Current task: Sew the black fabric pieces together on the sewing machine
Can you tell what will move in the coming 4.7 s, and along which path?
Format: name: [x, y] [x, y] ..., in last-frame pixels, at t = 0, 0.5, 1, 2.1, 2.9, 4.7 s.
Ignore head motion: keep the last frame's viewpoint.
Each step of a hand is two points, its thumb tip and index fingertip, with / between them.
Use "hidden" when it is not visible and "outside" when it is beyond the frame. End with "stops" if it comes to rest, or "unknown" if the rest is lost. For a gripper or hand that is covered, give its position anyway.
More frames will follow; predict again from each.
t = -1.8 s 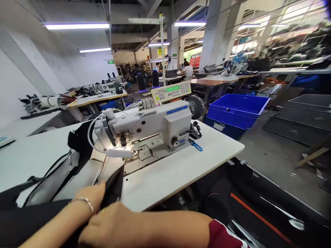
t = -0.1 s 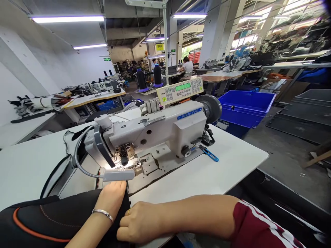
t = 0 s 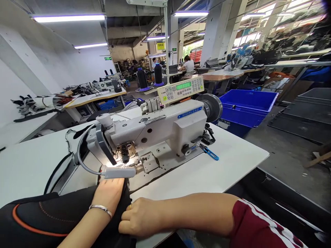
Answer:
black fabric cover with grey lining and orange trim: [72, 207] [71, 212] [72, 199] [73, 205] [71, 202] [90, 202]
left hand: [111, 187]/[117, 184] [110, 233]/[119, 236] [113, 212]/[120, 216] [115, 213]/[121, 211] [121, 201]/[132, 190] [110, 230]/[125, 212]
right hand: [126, 231]/[129, 230] [127, 227]/[131, 230] [125, 218]/[129, 219] [121, 212]/[123, 204] [128, 215]/[129, 215] [130, 215]/[132, 208]

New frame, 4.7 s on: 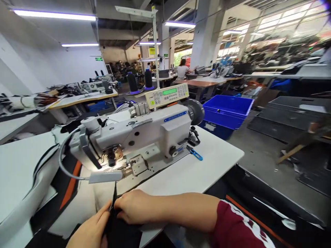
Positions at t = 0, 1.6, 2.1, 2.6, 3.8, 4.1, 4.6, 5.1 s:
black fabric cover with grey lining and orange trim: [72, 210] [64, 199] [55, 223] [50, 216] [66, 208] [70, 203] [72, 197] [45, 214]
left hand: [94, 238]/[111, 218] [109, 189]/[110, 190] [102, 202]/[107, 194] [106, 197]/[108, 195] [110, 198]/[116, 197] [112, 193]/[117, 193] [111, 188]/[116, 187] [107, 187]/[112, 188]
right hand: [116, 220]/[118, 212] [122, 193]/[120, 189] [123, 190]/[121, 185] [122, 189]/[121, 186] [123, 193]/[120, 194] [125, 193]/[122, 190] [122, 189]/[121, 187] [120, 189]/[119, 189]

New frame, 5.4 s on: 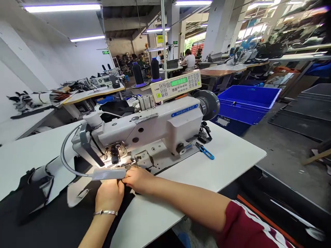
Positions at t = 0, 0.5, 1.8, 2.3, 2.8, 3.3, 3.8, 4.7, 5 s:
black fabric cover with grey lining and orange trim: [59, 210] [63, 193] [50, 195] [50, 192] [54, 179] [61, 162] [50, 183] [56, 180] [58, 178]
left hand: [117, 180]/[118, 184] [112, 177]/[114, 177] [116, 181]/[119, 184] [118, 182]/[121, 183] [113, 189]/[117, 183] [89, 185]/[93, 178] [106, 183]/[111, 183] [112, 182]/[116, 178] [112, 180]/[115, 177]
right hand: [125, 185]/[125, 183] [122, 192]/[123, 185] [118, 191]/[123, 186] [120, 197]/[122, 188] [116, 199]/[117, 188] [102, 212]/[110, 193] [99, 213]/[103, 197] [121, 191]/[121, 185] [120, 195]/[121, 185]

